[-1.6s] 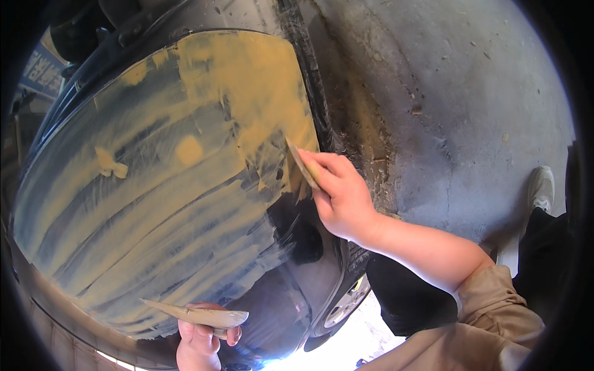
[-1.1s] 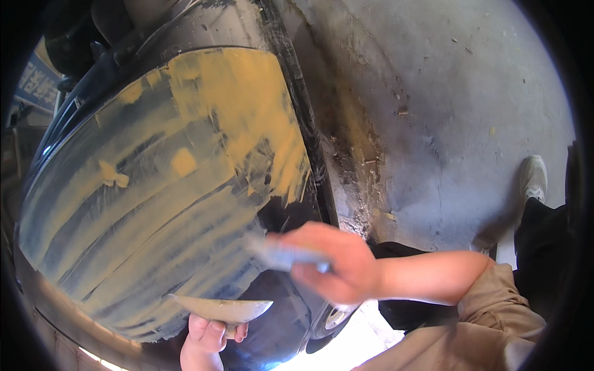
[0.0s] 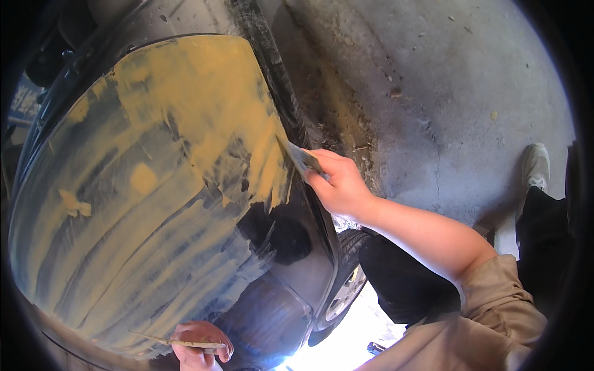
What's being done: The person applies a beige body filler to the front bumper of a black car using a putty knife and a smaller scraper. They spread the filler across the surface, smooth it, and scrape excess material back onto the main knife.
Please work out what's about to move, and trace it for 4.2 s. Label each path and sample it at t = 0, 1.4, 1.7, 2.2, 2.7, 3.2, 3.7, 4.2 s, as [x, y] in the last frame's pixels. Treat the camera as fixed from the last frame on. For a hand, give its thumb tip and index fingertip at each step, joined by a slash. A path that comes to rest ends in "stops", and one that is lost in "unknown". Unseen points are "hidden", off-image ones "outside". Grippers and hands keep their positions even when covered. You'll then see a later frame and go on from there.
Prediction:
putty knife with yellow handle: [190, 345] [218, 304] [214, 304] [195, 335] [186, 338] stops
flat rectangular metal scraper: [300, 160] [248, 274] [269, 290] [301, 105] [288, 113] [292, 125] [282, 126] [291, 124]
left hand: [184, 349]/[207, 340] [227, 324]/[241, 319] [216, 329]/[233, 319] [182, 348]/[197, 320] [182, 338]/[199, 312] [184, 340]/[202, 314] [187, 341]/[206, 316] [187, 343]/[206, 318]
right hand: [310, 169]/[297, 152] [282, 307]/[225, 302] [308, 282]/[254, 272] [308, 110]/[288, 96] [300, 124]/[280, 106] [305, 142]/[285, 110] [300, 146]/[279, 122] [300, 135]/[286, 118]

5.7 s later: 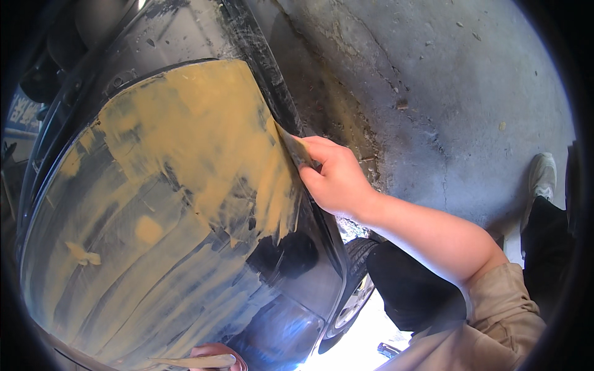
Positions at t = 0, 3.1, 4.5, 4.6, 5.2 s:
putty knife with yellow handle: [202, 362] [211, 364] [215, 359] stops
flat rectangular metal scraper: [294, 150] [292, 146] [323, 131] [321, 133] [278, 186]
left hand: [203, 370]/[221, 347] outside/[232, 370] outside/[239, 354] stops
right hand: [307, 167]/[284, 138] [301, 157]/[279, 136] [326, 139]/[312, 123] [324, 138]/[310, 124] [300, 197]/[272, 168]

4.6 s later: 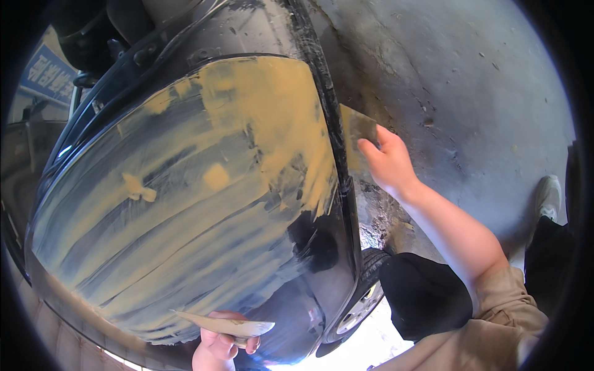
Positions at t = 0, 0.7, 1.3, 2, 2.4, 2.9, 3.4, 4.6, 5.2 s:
putty knife with yellow handle: [231, 326] [232, 329] [273, 322] [339, 370] outside hidden hidden hidden hidden
flat rectangular metal scraper: [358, 135] [320, 172] [318, 294] [471, 257] hidden hidden hidden hidden hidden
left hand: [217, 342]/[254, 327] [218, 342]/[255, 326] [256, 344]/[279, 333] outside outside unknown
right hand: [360, 140]/[350, 127] [337, 185]/[318, 155] [349, 285]/[324, 284] [480, 254]/[482, 239] unknown

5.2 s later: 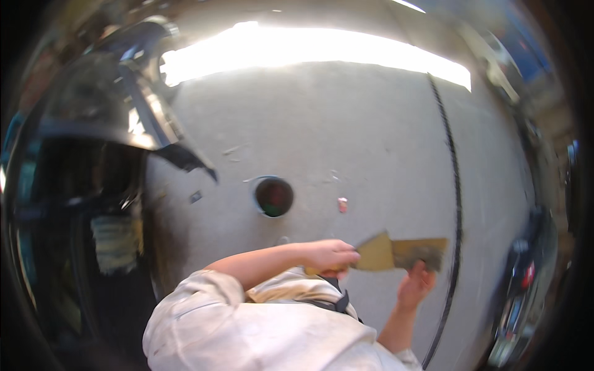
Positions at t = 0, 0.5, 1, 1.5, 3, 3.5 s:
putty knife with yellow handle: [370, 255] [397, 187] [401, 144] [382, 98] [339, 5] outside
flat rectangular metal scraper: [419, 254] [421, 212] [433, 150] [407, 83] outside outside
left hand: [357, 257]/[347, 269] [391, 198]/[391, 207] [415, 155]/[414, 153] [397, 99]/[406, 106] [338, 6]/[343, 10] outside/[322, 3]
right hand: [415, 262]/[420, 252] [423, 218]/[421, 211] [437, 143]/[430, 138] [408, 78]/[403, 78] outside outside

